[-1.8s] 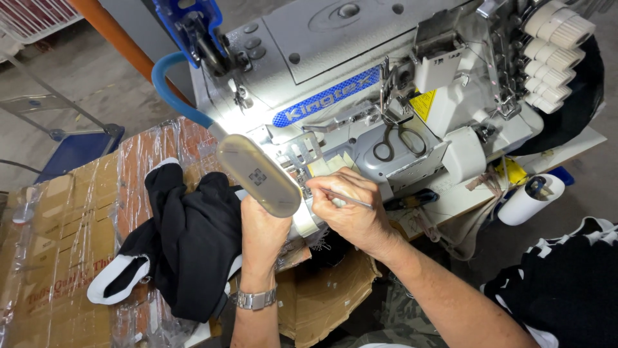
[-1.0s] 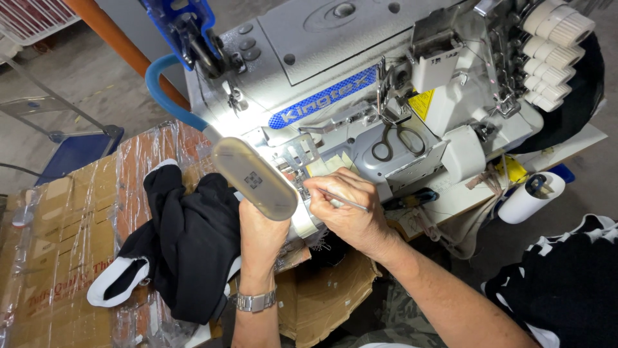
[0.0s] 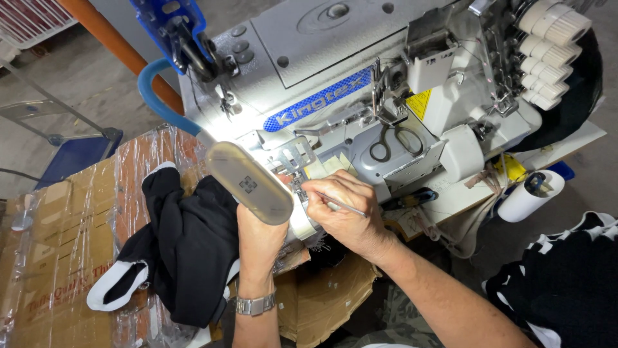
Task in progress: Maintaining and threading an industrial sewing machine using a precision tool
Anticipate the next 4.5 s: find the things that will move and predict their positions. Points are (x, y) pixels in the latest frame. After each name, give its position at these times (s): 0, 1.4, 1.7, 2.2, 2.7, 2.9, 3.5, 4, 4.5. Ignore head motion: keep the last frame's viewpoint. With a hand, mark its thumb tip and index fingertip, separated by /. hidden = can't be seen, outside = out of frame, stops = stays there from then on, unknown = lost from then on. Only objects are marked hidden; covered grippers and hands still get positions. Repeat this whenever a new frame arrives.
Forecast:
left hand: (292, 190)/(287, 177) (294, 190)/(291, 175) (296, 191)/(292, 176) (301, 195)/(296, 181) stops

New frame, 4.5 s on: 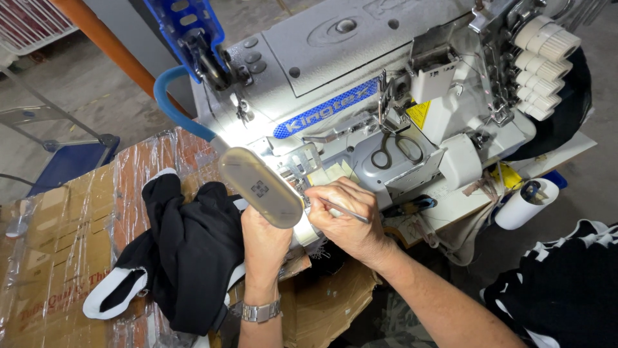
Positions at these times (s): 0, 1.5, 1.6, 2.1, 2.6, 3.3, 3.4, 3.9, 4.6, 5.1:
left hand: (301, 202)/(294, 189) (296, 206)/(290, 196) (296, 206)/(290, 197) (297, 206)/(289, 197) (296, 207)/(290, 199) (295, 203)/(291, 197) (296, 203)/(291, 197) (293, 200)/(288, 202) (291, 200)/(282, 212) (277, 211)/(275, 221)
right hand: (314, 195)/(307, 193) (313, 194)/(305, 192) (313, 193)/(304, 192) (312, 194)/(304, 192) (312, 194)/(303, 192) (313, 194)/(304, 193) (313, 194)/(304, 193) (312, 193)/(305, 193) (308, 194)/(303, 194) (466, 315)/(467, 336)

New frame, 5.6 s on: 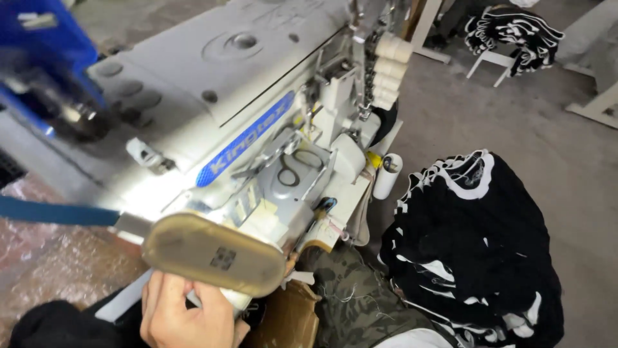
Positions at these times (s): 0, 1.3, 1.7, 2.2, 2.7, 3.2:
dark metal scissors: (293, 164) (293, 164) (310, 178) (318, 208) (327, 339) (310, 343)
left hand: (187, 284)/(201, 295) (260, 302)/(262, 296) (243, 303)/(250, 310) (242, 303)/(249, 311) (245, 307)/(248, 308) (244, 310)/(247, 305)

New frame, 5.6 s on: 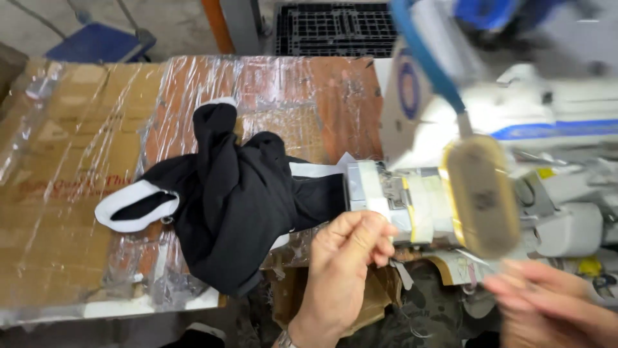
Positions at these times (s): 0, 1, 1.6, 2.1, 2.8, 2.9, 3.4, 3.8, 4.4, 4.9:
long metal tweezers: (529, 286) (450, 303) (440, 294) (441, 288) (477, 282) (481, 271) (472, 232) outside (500, 287) (474, 230)
left hand: (377, 221)/(389, 227) (379, 225)/(389, 228) (373, 224)/(383, 221) (369, 222)/(379, 215) (388, 189)/(373, 148) (380, 187)/(376, 160) (376, 188)/(375, 195) (391, 185)/(396, 175) (403, 199)/(385, 188) (380, 198)/(383, 188)
right hand: outside (415, 272)/(420, 256) (406, 266)/(414, 251) (407, 263)/(411, 249) (443, 244)/(441, 238) (446, 237)/(446, 231) (437, 211)/(432, 209) outside outside (441, 208)/(436, 205)

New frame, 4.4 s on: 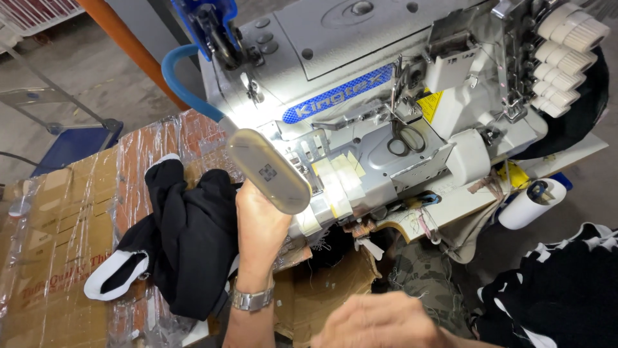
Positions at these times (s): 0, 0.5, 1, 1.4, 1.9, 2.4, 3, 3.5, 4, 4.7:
long metal tweezers: (371, 233) (359, 193) (350, 189) (349, 190) (348, 191) (346, 192) (347, 192) (347, 193) (349, 195) (351, 196)
left hand: (303, 188)/(285, 185) (299, 193)/(297, 184) (299, 196)/(297, 188) (297, 197)/(295, 188) (296, 197)/(294, 189) (305, 190)/(301, 179) (305, 190)/(301, 178) (307, 190)/(302, 179) (305, 194)/(299, 186) (302, 197)/(296, 190)
right hand: outside/(330, 347) (329, 185)/(320, 184) (323, 183)/(313, 180) stops

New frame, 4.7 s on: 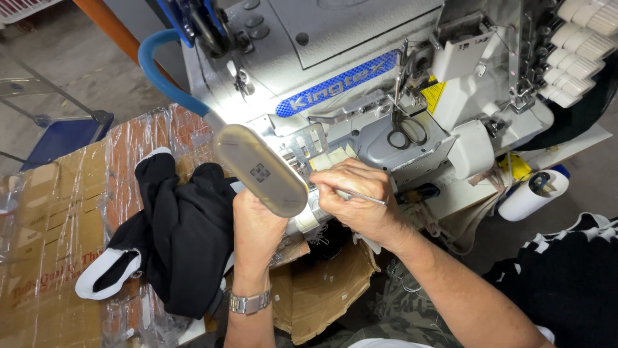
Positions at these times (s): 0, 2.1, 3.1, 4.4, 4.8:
long metal tweezers: (351, 193) (339, 181) (330, 183) stops
left hand: (299, 193)/(292, 186) (263, 191)/(265, 171) (282, 173)/(277, 155) (280, 176)/(278, 170) (282, 175)/(278, 174)
right hand: (321, 179)/(310, 177) (299, 168)/(312, 177) (306, 172)/(296, 171) (303, 176)/(295, 173) (303, 176)/(293, 174)

